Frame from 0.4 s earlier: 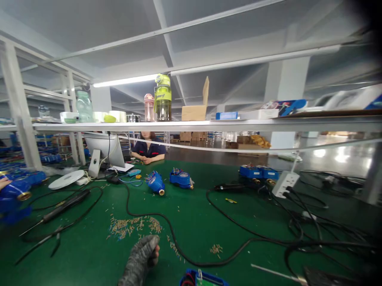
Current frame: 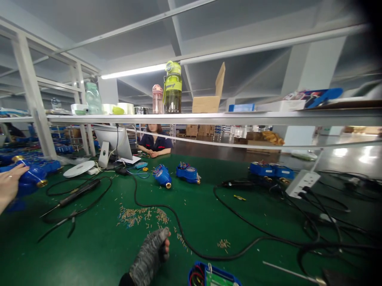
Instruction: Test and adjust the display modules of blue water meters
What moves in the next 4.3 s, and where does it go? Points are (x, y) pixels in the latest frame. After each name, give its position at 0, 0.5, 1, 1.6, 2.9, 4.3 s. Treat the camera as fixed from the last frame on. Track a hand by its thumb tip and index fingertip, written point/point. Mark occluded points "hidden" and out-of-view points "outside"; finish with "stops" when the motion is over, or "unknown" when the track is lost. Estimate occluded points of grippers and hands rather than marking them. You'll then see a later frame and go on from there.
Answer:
blue water meter with LCD module: (214, 278) (214, 278) (214, 278) (214, 278) outside outside
black electric screwdriver: hidden hidden hidden (257, 237) (226, 191) hidden
left hand: (168, 229)/(168, 235) (170, 234)/(168, 237) (177, 243)/(176, 238) (181, 249)/(183, 248) outside/(202, 269) outside/(196, 265)

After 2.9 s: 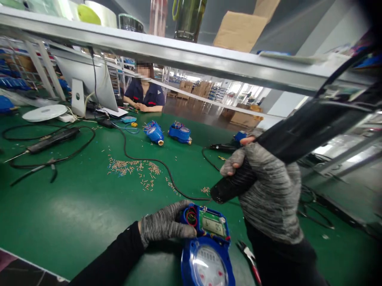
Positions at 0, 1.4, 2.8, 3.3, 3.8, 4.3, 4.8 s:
blue water meter with LCD module: (206, 250) (207, 255) (213, 263) (213, 265) (214, 263) (215, 265) (213, 261)
black electric screwdriver: (281, 147) hidden outside stops
left hand: (196, 231)/(199, 209) (193, 235)/(192, 205) (192, 217)/(191, 213) (192, 211)/(198, 210) (188, 209)/(189, 208) (192, 216)/(191, 213) (192, 212)/(190, 211)

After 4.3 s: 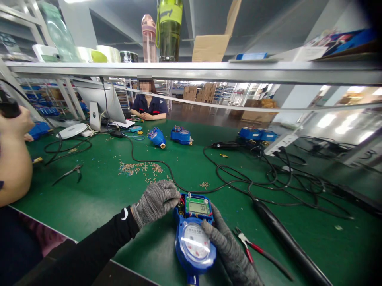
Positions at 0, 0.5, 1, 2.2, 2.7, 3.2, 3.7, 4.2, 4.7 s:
left hand: (179, 199)/(181, 198) (181, 198)/(182, 199) (187, 220)/(185, 201) (179, 197)/(183, 192) (184, 199)/(184, 200) (182, 196)/(184, 196) (182, 196)/(183, 194) (182, 213)/(186, 203) (182, 202)/(182, 199)

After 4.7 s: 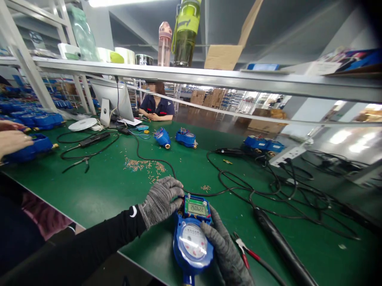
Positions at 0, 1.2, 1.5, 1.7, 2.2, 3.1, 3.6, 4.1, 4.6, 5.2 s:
left hand: (185, 200)/(184, 198) (175, 221)/(184, 209) (177, 217)/(184, 203) (182, 212)/(185, 201) (174, 215)/(181, 203) (177, 211)/(184, 202) (179, 208)/(183, 201) (176, 216)/(184, 206) (178, 212)/(184, 205) (182, 206)/(184, 200)

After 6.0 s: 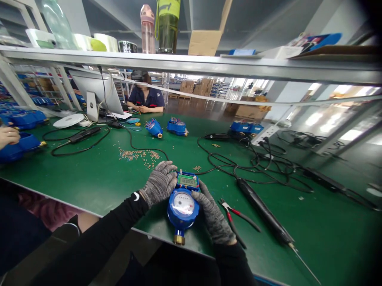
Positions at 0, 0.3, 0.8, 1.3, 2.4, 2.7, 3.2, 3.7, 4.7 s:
left hand: (175, 178)/(178, 177) (175, 181)/(177, 171) (184, 187)/(181, 166) (183, 190)/(184, 171) (183, 189)/(182, 170) stops
right hand: (195, 189)/(193, 176) (195, 189)/(194, 176) (198, 191)/(197, 176) (197, 196)/(205, 178) (192, 196)/(191, 184) (189, 196)/(186, 185) (190, 197)/(186, 188) (190, 204)/(187, 189) (193, 188)/(187, 183)

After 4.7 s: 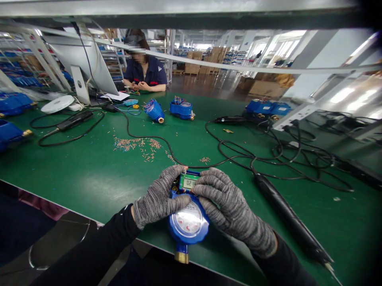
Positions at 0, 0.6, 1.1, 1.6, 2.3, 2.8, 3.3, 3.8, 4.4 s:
right hand: (202, 198)/(193, 191) (208, 200)/(195, 189) (207, 199)/(195, 188) (209, 201)/(196, 190) (201, 200)/(191, 197) (209, 202)/(195, 190) (203, 199)/(191, 190) (205, 199)/(193, 190) (209, 200)/(195, 190)

